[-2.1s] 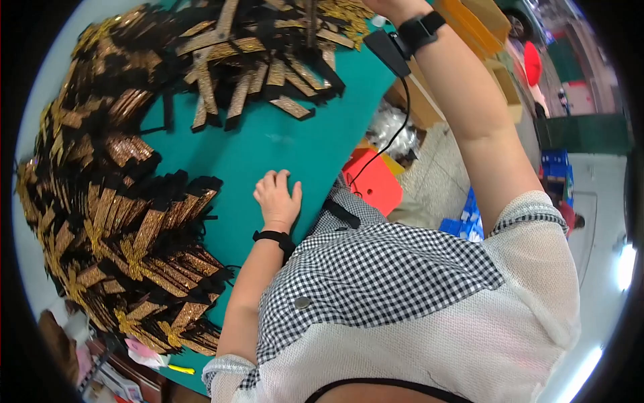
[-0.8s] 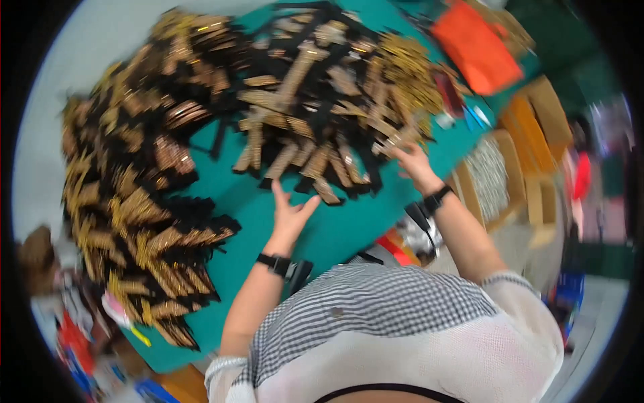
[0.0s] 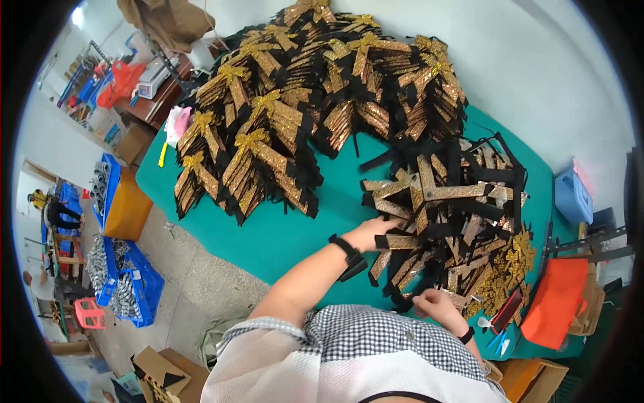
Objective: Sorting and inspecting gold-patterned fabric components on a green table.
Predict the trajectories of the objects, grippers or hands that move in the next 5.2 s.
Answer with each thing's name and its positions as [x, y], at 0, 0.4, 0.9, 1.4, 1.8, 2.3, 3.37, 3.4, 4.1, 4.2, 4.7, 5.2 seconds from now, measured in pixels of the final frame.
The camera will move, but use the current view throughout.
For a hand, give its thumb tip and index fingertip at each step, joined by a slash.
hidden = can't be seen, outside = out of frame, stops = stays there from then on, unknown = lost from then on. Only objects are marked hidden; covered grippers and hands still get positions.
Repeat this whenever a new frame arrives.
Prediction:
thick stack of gold butterfly straps: [262, 169] [262, 169] [262, 169] [256, 162] [256, 161] [244, 154] [256, 174] [257, 175] [253, 116] [258, 80] [313, 2] [302, 12]
loose heap of gold and black straps: [448, 217] [463, 207] stops
left hand: [392, 250]/[401, 218] [307, 221]/[311, 221] [283, 187]/[294, 200] [273, 185]/[287, 194] [268, 180]/[290, 186] [263, 184]/[292, 182] [293, 199]/[309, 195] [295, 200]/[310, 196] [286, 166]/[295, 156] [294, 128]/[305, 121] [323, 25]/[332, 31] [312, 28]/[319, 31]
right hand: [416, 299]/[419, 307] [332, 191]/[334, 194] [332, 167]/[332, 184] [319, 170]/[315, 184] [309, 165]/[306, 179] [265, 168]/[280, 145] [292, 192]/[295, 166] [293, 194]/[296, 168] [294, 163]/[311, 128] [301, 124]/[323, 95] [330, 21]/[350, 24] [314, 23]/[333, 24]

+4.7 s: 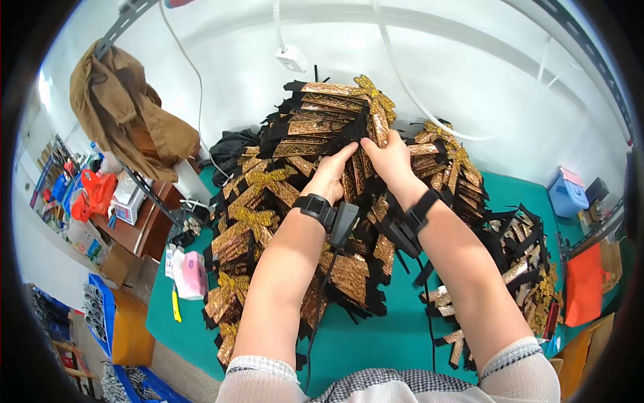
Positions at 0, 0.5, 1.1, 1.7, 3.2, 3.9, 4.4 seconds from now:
thick stack of gold butterfly straps: [347, 119] [312, 123] [322, 108] [326, 118] hidden hidden hidden
thick stack of gold butterfly straps: [340, 274] [340, 274] [340, 274] [340, 274] [340, 274] [331, 265] [326, 267]
left hand: [352, 144]/[359, 148] [319, 138]/[327, 140] [330, 126]/[339, 129] [328, 135]/[337, 140] [298, 171]/[294, 178] [349, 290]/[352, 295] [339, 291]/[342, 291]
right hand: [365, 141]/[381, 138] [326, 134]/[344, 131] [334, 124]/[356, 118] [327, 136]/[350, 124] [353, 163]/[364, 154] [378, 261]/[378, 260] [373, 249]/[368, 255]

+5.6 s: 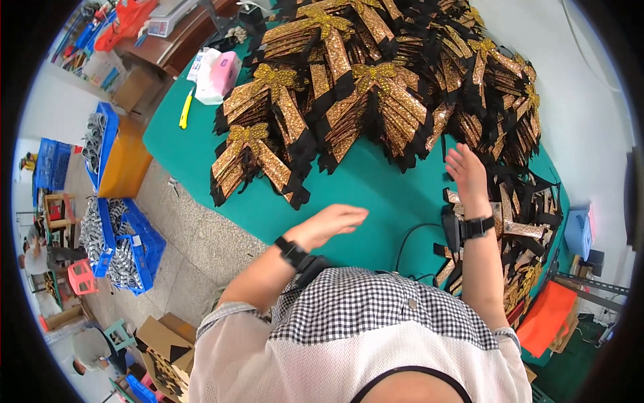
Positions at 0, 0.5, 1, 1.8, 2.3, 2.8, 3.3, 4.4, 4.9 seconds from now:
small stack of gold butterfly straps: [249, 152] [249, 152] [247, 155] [244, 154] [238, 182] outside outside outside outside
left hand: [363, 214]/[366, 213] [250, 168]/[256, 177] [248, 160]/[267, 170] [247, 169]/[263, 169] [249, 202]/[267, 194] [369, 34]/[370, 37] outside outside outside/[324, 9]
right hand: [466, 147]/[457, 145] [349, 195]/[346, 193] [284, 177]/[301, 181] [261, 192]/[282, 182] [267, 224]/[282, 195] [358, 77]/[369, 57] outside outside/[389, 2] outside

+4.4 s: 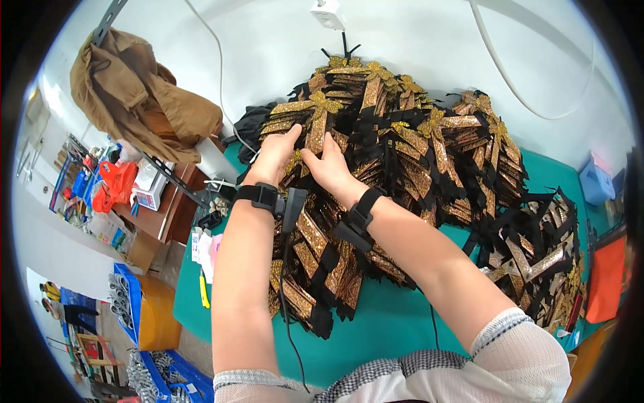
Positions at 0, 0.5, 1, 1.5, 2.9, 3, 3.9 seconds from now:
left hand: [301, 125]/[292, 139] [274, 189]/[277, 190] [293, 357]/[303, 356] outside outside [436, 396]/outside [434, 383]/[430, 390]
right hand: [303, 150]/[330, 133] [307, 149]/[335, 128] [433, 248]/[428, 230] [481, 397]/[478, 396] [471, 358]/[474, 355] [489, 364]/[493, 364] outside

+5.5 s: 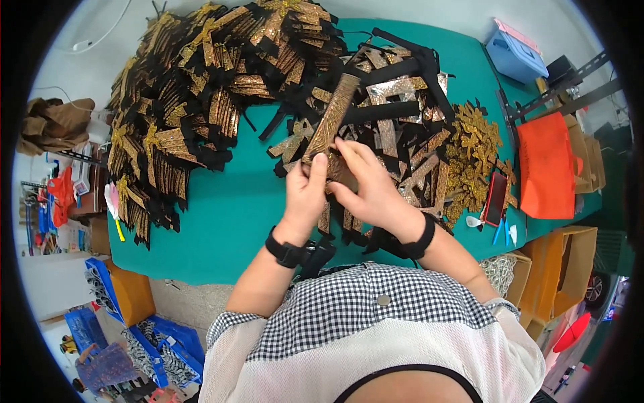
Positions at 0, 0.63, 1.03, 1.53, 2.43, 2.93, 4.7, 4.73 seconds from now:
V-shaped gold glitter strap: [320, 146] [265, 225] [239, 221] [233, 222] [233, 222] [233, 222] hidden hidden
V-shaped gold glitter strap: hidden hidden [299, 132] [301, 136] [288, 233] [277, 246] hidden hidden
clear plastic film pieces: hidden hidden [344, 208] [313, 180] [310, 235] [306, 241] [382, 190] [383, 189]
left hand: [322, 158]/[332, 150] [267, 214]/[283, 216] [245, 220]/[236, 217] [306, 150]/[298, 136] [312, 241]/[309, 225] [279, 239]/[291, 245] [336, 123]/[339, 106] [335, 121]/[337, 105]
right hand: [339, 181]/[341, 143] [293, 245]/[285, 242] [359, 205]/[359, 202] [330, 179]/[333, 176] [318, 229]/[307, 221] [316, 231]/[317, 228] [401, 163]/[405, 169] [401, 163]/[405, 167]

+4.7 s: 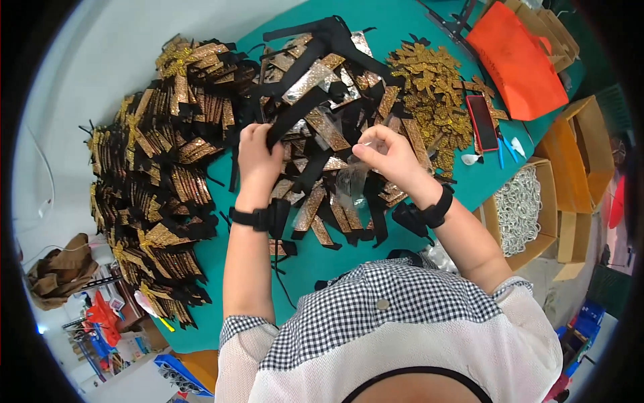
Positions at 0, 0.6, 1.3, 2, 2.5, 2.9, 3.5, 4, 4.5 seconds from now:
V-shaped gold glitter strap: [278, 131] [284, 238] [379, 241] [285, 242] [240, 252] [242, 245] stops
V-shaped gold glitter strap: hidden hidden hidden hidden hidden hidden [400, 197] [421, 198] [410, 194]
left hand: [276, 141]/[269, 125] [299, 246]/[305, 226] [370, 241]/[372, 231] [283, 234]/[286, 215] [245, 249]/[245, 242] [295, 222]/[285, 209] [356, 217]/[355, 207] [401, 186]/[416, 171] [402, 219]/[406, 199]
right hand: [354, 148]/[363, 148] [306, 237]/[274, 220] [381, 252]/[385, 252] [464, 213]/[470, 204] [496, 204]/[505, 195] [335, 204]/[335, 201] [414, 194]/[406, 187] [407, 232]/[393, 233] [415, 212]/[416, 202]

